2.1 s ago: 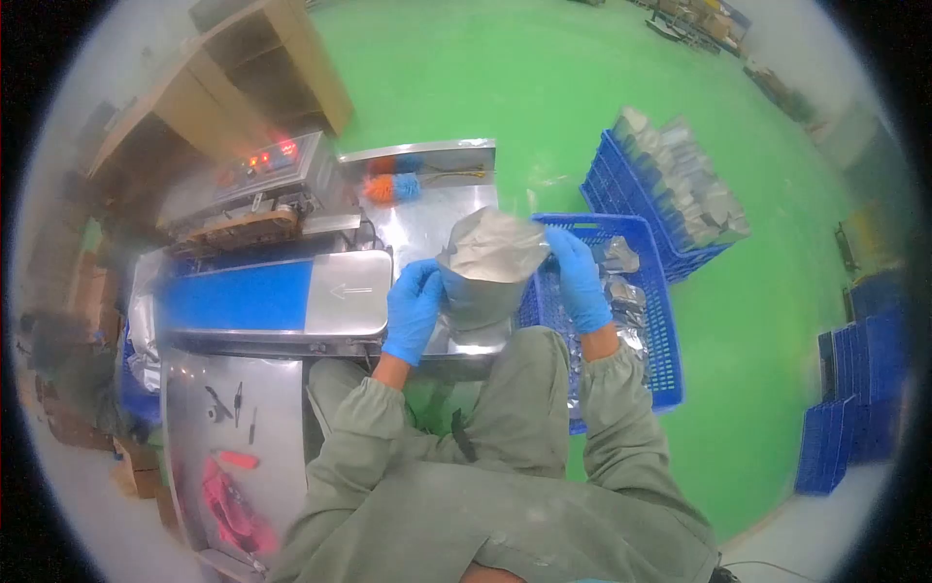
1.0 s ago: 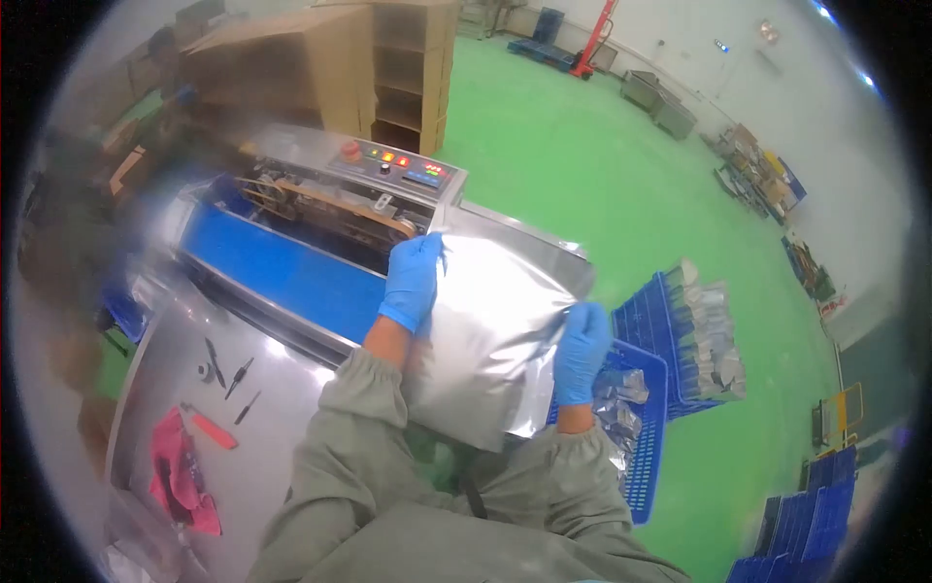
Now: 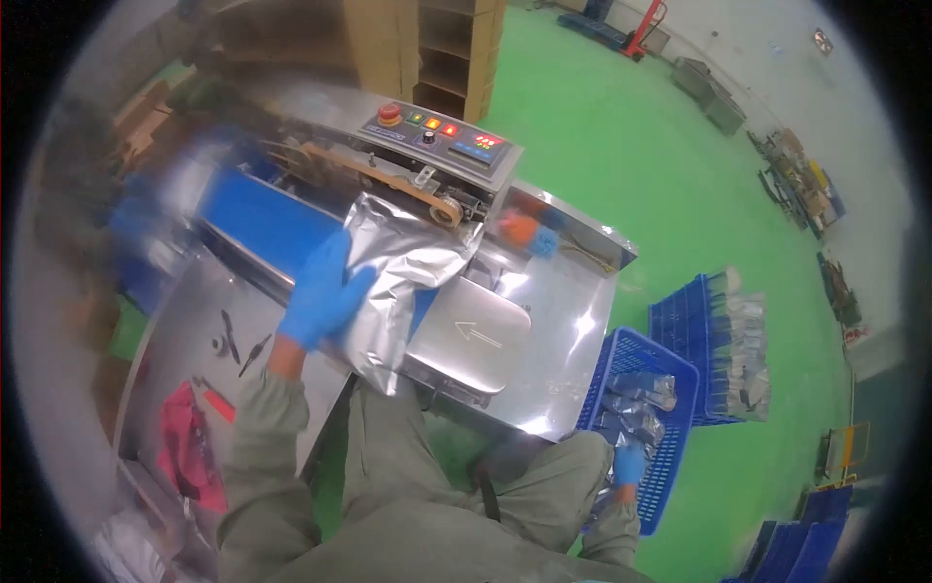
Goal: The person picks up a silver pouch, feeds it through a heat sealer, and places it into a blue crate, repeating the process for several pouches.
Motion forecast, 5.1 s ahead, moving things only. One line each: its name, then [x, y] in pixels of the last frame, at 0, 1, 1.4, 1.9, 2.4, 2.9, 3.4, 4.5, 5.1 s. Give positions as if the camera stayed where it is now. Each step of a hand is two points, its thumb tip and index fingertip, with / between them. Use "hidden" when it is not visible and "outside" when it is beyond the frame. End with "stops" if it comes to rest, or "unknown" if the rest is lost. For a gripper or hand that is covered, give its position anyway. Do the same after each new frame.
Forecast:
silver foil pouch: [396, 284] [217, 218] [217, 218] [217, 218] hidden hidden hidden hidden hidden
silver foil pouch: hidden [669, 495] [678, 456] [602, 396] [625, 352] [484, 334] [414, 303] [226, 195] [226, 195]
silver foil pouch: hidden hidden hidden hidden hidden hidden hidden [645, 400] [687, 391]
left hand: [369, 274]/[345, 232] [480, 430]/[487, 406] [623, 420]/[624, 352] [557, 382]/[564, 363] [535, 298]/[540, 306] [441, 254]/[443, 269] [385, 219]/[384, 238] [301, 440]/[292, 420] [635, 413]/[645, 358]
right hand: [623, 445]/[625, 447] [693, 486]/[687, 489] [739, 430]/[732, 424] [653, 397]/[646, 393] [715, 379]/[710, 371] [560, 316]/[553, 330] [552, 326]/[537, 336] [643, 395]/[645, 396] [741, 369]/[735, 376]

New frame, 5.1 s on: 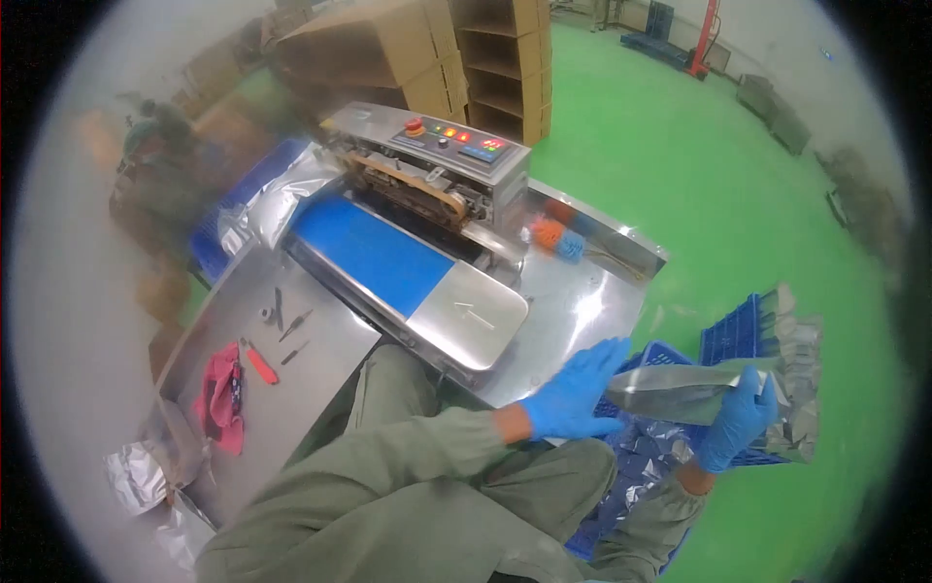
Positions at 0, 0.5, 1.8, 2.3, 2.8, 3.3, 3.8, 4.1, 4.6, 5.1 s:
silver foil pouch: [681, 394] [598, 390] [490, 312] [452, 295] [368, 251] [316, 210] [316, 210] [316, 210] hidden hidden
silver foil pouch: hidden hidden hidden hidden [663, 438] [670, 432] [663, 434] [673, 420] [643, 374] [598, 404]
left hand: [614, 410]/[624, 347] [551, 384]/[563, 364] [451, 241]/[455, 253] [411, 210]/[414, 227] [328, 295]/[315, 269] [372, 415]/[361, 388] [357, 419]/[353, 398] [381, 420]/[368, 388] [579, 362]/[583, 318] [541, 380]/[555, 362]
right hand: [748, 371]/[741, 380] [618, 380]/[628, 364] [551, 302]/[550, 321] [527, 287]/[516, 293] [661, 457]/[661, 453] [658, 438]/[675, 443] [667, 437]/[665, 444] [711, 412]/[706, 418] [707, 407]/[709, 405] [639, 432]/[639, 424]

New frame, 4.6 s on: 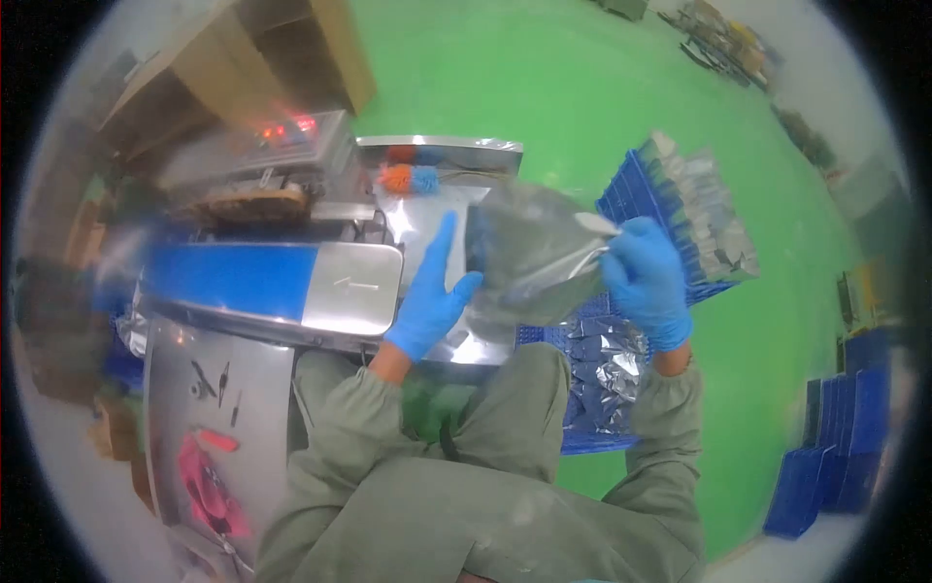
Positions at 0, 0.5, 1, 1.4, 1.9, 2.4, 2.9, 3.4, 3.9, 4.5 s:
silver foil pouch: [534, 255] [512, 306] [405, 258] [384, 284] [309, 299] [161, 283] [161, 283] [161, 283] [161, 283] hidden
silver foil pouch: hidden hidden hidden hidden hidden [608, 334] [606, 325] [564, 230] [502, 299] [496, 240]
left hand: [466, 274]/[449, 231] [437, 308]/[443, 285] [309, 210]/[316, 221] [297, 220]/[308, 232] [236, 253]/[235, 247] [264, 423]/[253, 406] [283, 429]/[280, 421] [439, 307]/[438, 271] [456, 326]/[440, 281] [324, 250]/[341, 255]
right hand: [615, 255]/[616, 252] [565, 312]/[561, 305] [439, 226]/[441, 246] [395, 234]/[396, 249] [539, 274]/[537, 269] [609, 333]/[631, 328] [623, 310]/[626, 315] [639, 253]/[653, 259] [544, 275]/[541, 261] [522, 236]/[507, 250]

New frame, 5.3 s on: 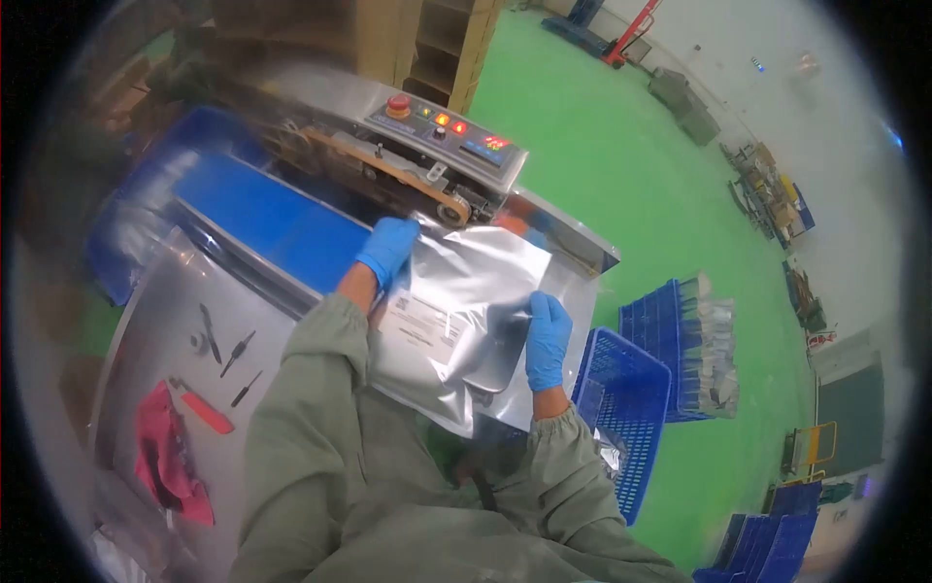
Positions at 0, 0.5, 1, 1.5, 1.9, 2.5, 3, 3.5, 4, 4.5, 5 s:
silver foil pouch: [456, 318] [314, 280] [184, 190] [184, 190] [184, 190] [184, 190] hidden hidden hidden hidden hidden
silver foil pouch: hidden hidden [602, 442] [605, 436] [684, 387] [630, 400] [642, 422] [494, 339] [433, 313] [380, 271] [308, 230]
left hand: [415, 223]/[415, 240] [342, 261]/[326, 230] [402, 459]/[380, 426] [399, 467]/[376, 434] [500, 453]/[511, 420] [569, 379]/[568, 362] [568, 382]/[573, 361] [452, 247]/[452, 257] [402, 213]/[399, 229] [310, 288]/[290, 256] [271, 376]/[245, 351]
right hand: [540, 302]/[530, 309] [619, 436]/[620, 432] [597, 439]/[616, 442] [617, 433]/[616, 436] [687, 406]/[686, 416] [652, 412]/[654, 396] [679, 420]/[678, 421] [566, 334]/[565, 347] [534, 314]/[524, 319] [613, 452]/[615, 450] [592, 460]/[593, 460]

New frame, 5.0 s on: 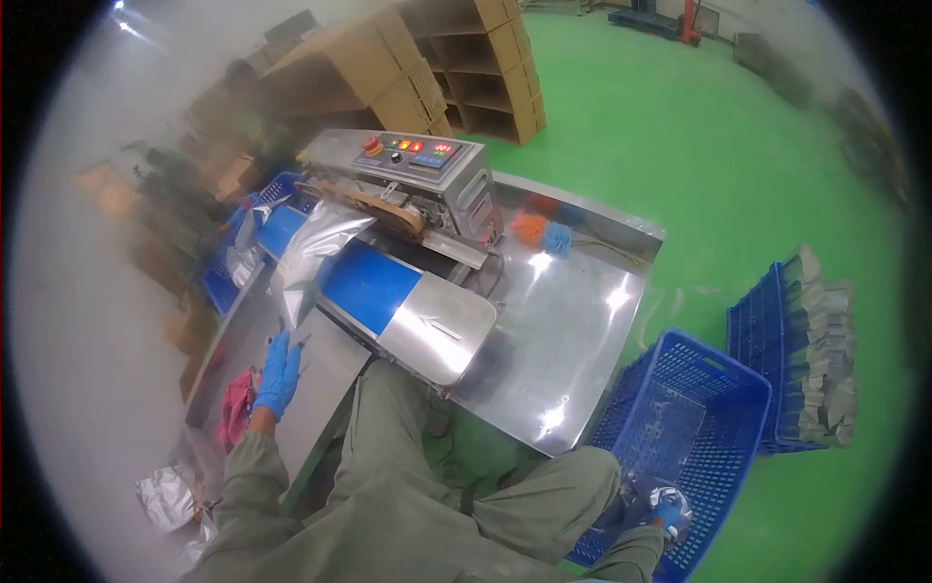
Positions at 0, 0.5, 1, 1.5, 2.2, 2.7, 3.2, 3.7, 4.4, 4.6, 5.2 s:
silver foil pouch: [658, 510] [681, 481] [540, 384] [539, 396] [460, 349] [422, 328] [368, 296] [345, 269] stops
silver foil pouch: hidden hidden hidden hidden hidden hidden hidden [635, 524] [655, 511] [667, 489] [552, 385]
left hand: [294, 353]/[284, 336] [304, 345]/[304, 323] [539, 401]/[532, 335] [523, 368]/[517, 359] [376, 268]/[397, 273] [413, 241]/[424, 256] [363, 227]/[371, 233] [310, 364]/[297, 343] [362, 409]/[356, 391] [381, 418]/[378, 393] [519, 388]/[524, 347]
right hand: [670, 495]/[674, 495] [718, 467]/[718, 460] [616, 446]/[589, 415] [584, 432]/[601, 405] [601, 417]/[590, 427] [503, 299]/[500, 311] [514, 325]/[515, 329] [658, 536]/[662, 533] [670, 515]/[671, 518] [690, 505]/[695, 501] [595, 422]/[580, 409]

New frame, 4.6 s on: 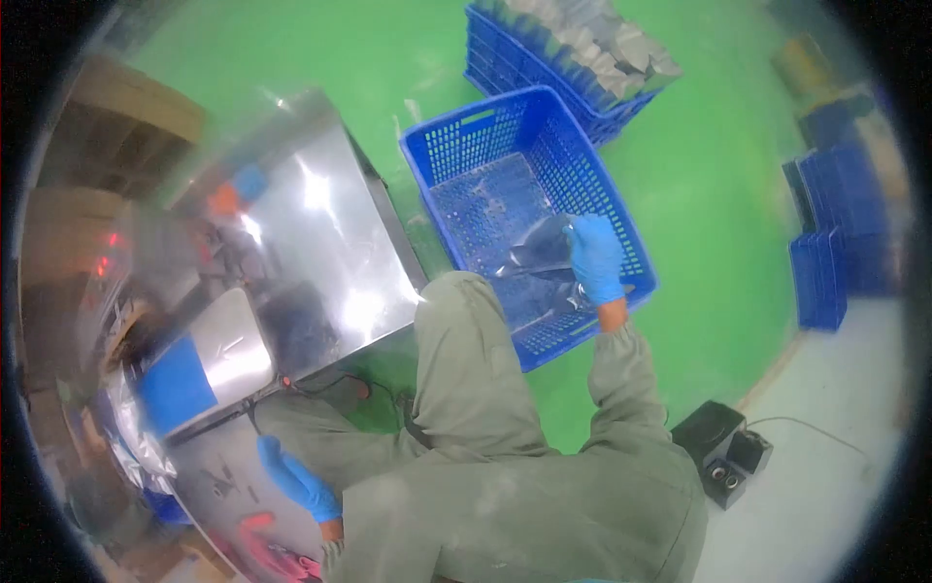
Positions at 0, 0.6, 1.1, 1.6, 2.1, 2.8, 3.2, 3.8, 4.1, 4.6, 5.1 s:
silver foil pouch: [542, 251] [307, 316] [318, 319] [240, 339] [254, 331] [174, 408] [143, 444] [143, 444] [143, 444] [143, 444] hidden
silver foil pouch: [546, 299] hidden hidden hidden hidden [593, 292] [575, 285] [501, 212] [396, 241] [360, 262] [217, 335]
left hand: [291, 469]/[271, 455] [296, 347]/[265, 315] [264, 383]/[258, 360] [161, 339]/[178, 340] [167, 322]/[183, 322] [181, 468]/[166, 466] [211, 493]/[200, 492] [224, 454]/[208, 416] [296, 353]/[266, 301] [263, 335]/[263, 300] [130, 373]/[138, 364]
right hand: [577, 241]/[578, 234] [329, 322]/[297, 334] [345, 267]/[338, 263] [219, 301]/[229, 309] [220, 291]/[223, 299] [594, 290]/[600, 287] [563, 282]/[566, 284] [536, 216]/[534, 221] [341, 191]/[341, 181] [357, 272]/[356, 242] [189, 341]/[195, 344]

